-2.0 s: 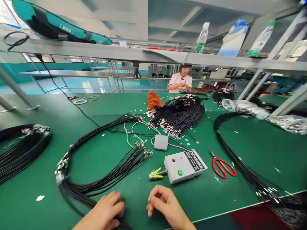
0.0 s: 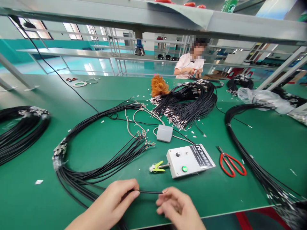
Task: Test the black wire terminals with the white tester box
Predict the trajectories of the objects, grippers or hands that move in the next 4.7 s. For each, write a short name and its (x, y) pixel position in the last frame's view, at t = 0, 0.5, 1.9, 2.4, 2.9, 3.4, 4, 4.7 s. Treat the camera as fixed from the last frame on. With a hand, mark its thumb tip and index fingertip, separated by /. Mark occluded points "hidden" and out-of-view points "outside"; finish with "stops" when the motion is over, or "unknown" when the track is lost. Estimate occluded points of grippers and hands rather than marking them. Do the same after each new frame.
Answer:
black wire: (149, 192) (157, 190) (155, 192) (152, 188) (146, 171) (148, 170) (147, 169) (137, 173)
left hand: (139, 189)/(133, 202) (154, 192)/(157, 201) (152, 193)/(157, 198) (149, 186)/(153, 197) (146, 168)/(147, 174) (148, 167)/(148, 174) (147, 167)/(147, 174) (140, 179)/(138, 178)
right hand: (162, 201)/(158, 197) (171, 186)/(164, 187) (155, 190)/(157, 199) (154, 186)/(157, 195) (159, 169)/(159, 168) (159, 167)/(160, 169) (191, 182)/(185, 181) (173, 197)/(168, 200)

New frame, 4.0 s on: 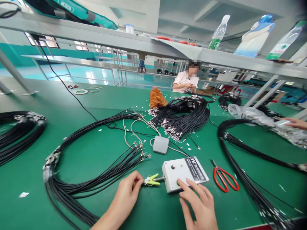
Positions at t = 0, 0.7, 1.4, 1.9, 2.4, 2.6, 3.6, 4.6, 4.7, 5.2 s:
black wire: (142, 182) (133, 185) hidden hidden hidden hidden hidden hidden hidden hidden
black wire: hidden hidden hidden (143, 215) (144, 205) (144, 204) (143, 205) (145, 201) (145, 201) (144, 197)
left hand: (143, 179)/(143, 188) (135, 193)/(133, 191) outside (140, 215)/(144, 222) (141, 206)/(145, 215) (141, 207)/(143, 218) (143, 208)/(143, 216) (144, 200)/(144, 210) (143, 198)/(143, 207) (142, 195)/(144, 204)
right hand: (186, 196)/(180, 195) (168, 213)/(163, 217) (169, 212)/(162, 209) (165, 211)/(159, 208) (155, 208)/(153, 205) (157, 204)/(155, 198) (146, 204)/(146, 203) (150, 202)/(148, 211) (151, 204)/(149, 204) (153, 192)/(152, 194)

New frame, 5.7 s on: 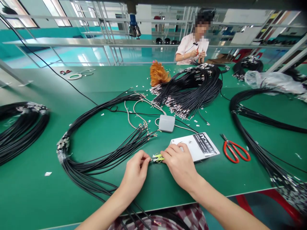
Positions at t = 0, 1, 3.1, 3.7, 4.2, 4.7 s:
black wire: hidden hidden (135, 198) (152, 188) (155, 183) (155, 181)
left hand: (150, 158)/(150, 163) (150, 156)/(151, 162) (139, 201)/(140, 206) (152, 188)/(155, 193) (156, 182)/(157, 190) (155, 179)/(155, 188)
right hand: (163, 155)/(162, 156) (194, 171)/(188, 171) (183, 180)/(176, 178) (163, 199)/(157, 197) (167, 175)/(164, 179) (169, 176)/(164, 181)

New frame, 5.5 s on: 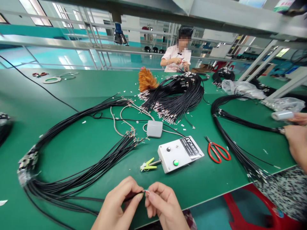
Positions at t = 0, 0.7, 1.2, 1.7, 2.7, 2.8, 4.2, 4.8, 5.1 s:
black wire: (142, 192) (141, 193) (140, 193) (144, 193) (141, 190) (139, 189) (142, 184) (140, 183) (135, 174)
right hand: (148, 192)/(146, 198) (148, 192)/(145, 195) (144, 196)/(147, 195) (146, 196)/(150, 197) (144, 189)/(148, 195) (143, 186)/(144, 194) (141, 187)/(147, 193) (144, 184)/(145, 187) (148, 167)/(148, 162)

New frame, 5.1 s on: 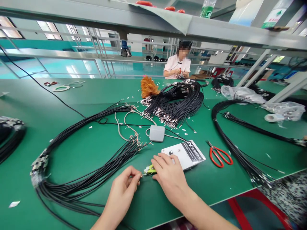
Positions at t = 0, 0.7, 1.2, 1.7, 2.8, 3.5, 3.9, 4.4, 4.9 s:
black wire: (140, 176) (143, 173) (143, 171) (128, 160) hidden hidden hidden hidden hidden
black wire: hidden hidden hidden hidden (144, 197) (141, 195) (140, 198) (146, 191) (145, 189)
left hand: (144, 173)/(139, 182) (144, 170)/(142, 177) (144, 170)/(143, 177) (130, 158)/(126, 163) (143, 199)/(149, 202) (143, 197)/(146, 200) (144, 198)/(144, 203) (146, 190)/(148, 197) (143, 190)/(147, 199)
right hand: (152, 170)/(152, 165) (151, 170)/(154, 169) (185, 180)/(180, 179) (180, 186)/(175, 186) (157, 189)/(155, 192) (151, 201)/(149, 201) (144, 194)/(145, 197) (147, 192)/(148, 203) (151, 191)/(149, 195)

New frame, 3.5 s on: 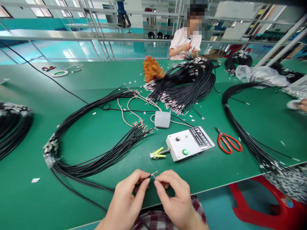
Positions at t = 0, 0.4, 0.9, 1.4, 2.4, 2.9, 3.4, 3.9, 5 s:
black wire: (148, 177) (146, 180) (152, 174) (151, 172) (148, 158) (148, 157) (139, 156) (120, 126) (120, 132)
left hand: (149, 179)/(153, 182) (150, 179)/(151, 184) (152, 173)/(154, 179) (149, 172)/(153, 180) (146, 154)/(148, 161) (147, 154)/(149, 160) (140, 153)/(140, 158) (126, 124)/(123, 123) (155, 183)/(158, 190)
right hand: (158, 183)/(155, 183) (150, 177)/(151, 179) (153, 174)/(154, 184) (157, 173)/(155, 177) (157, 154)/(160, 154) (194, 159)/(189, 157) (191, 164)/(185, 165) (183, 174)/(176, 176) (169, 177)/(164, 179)

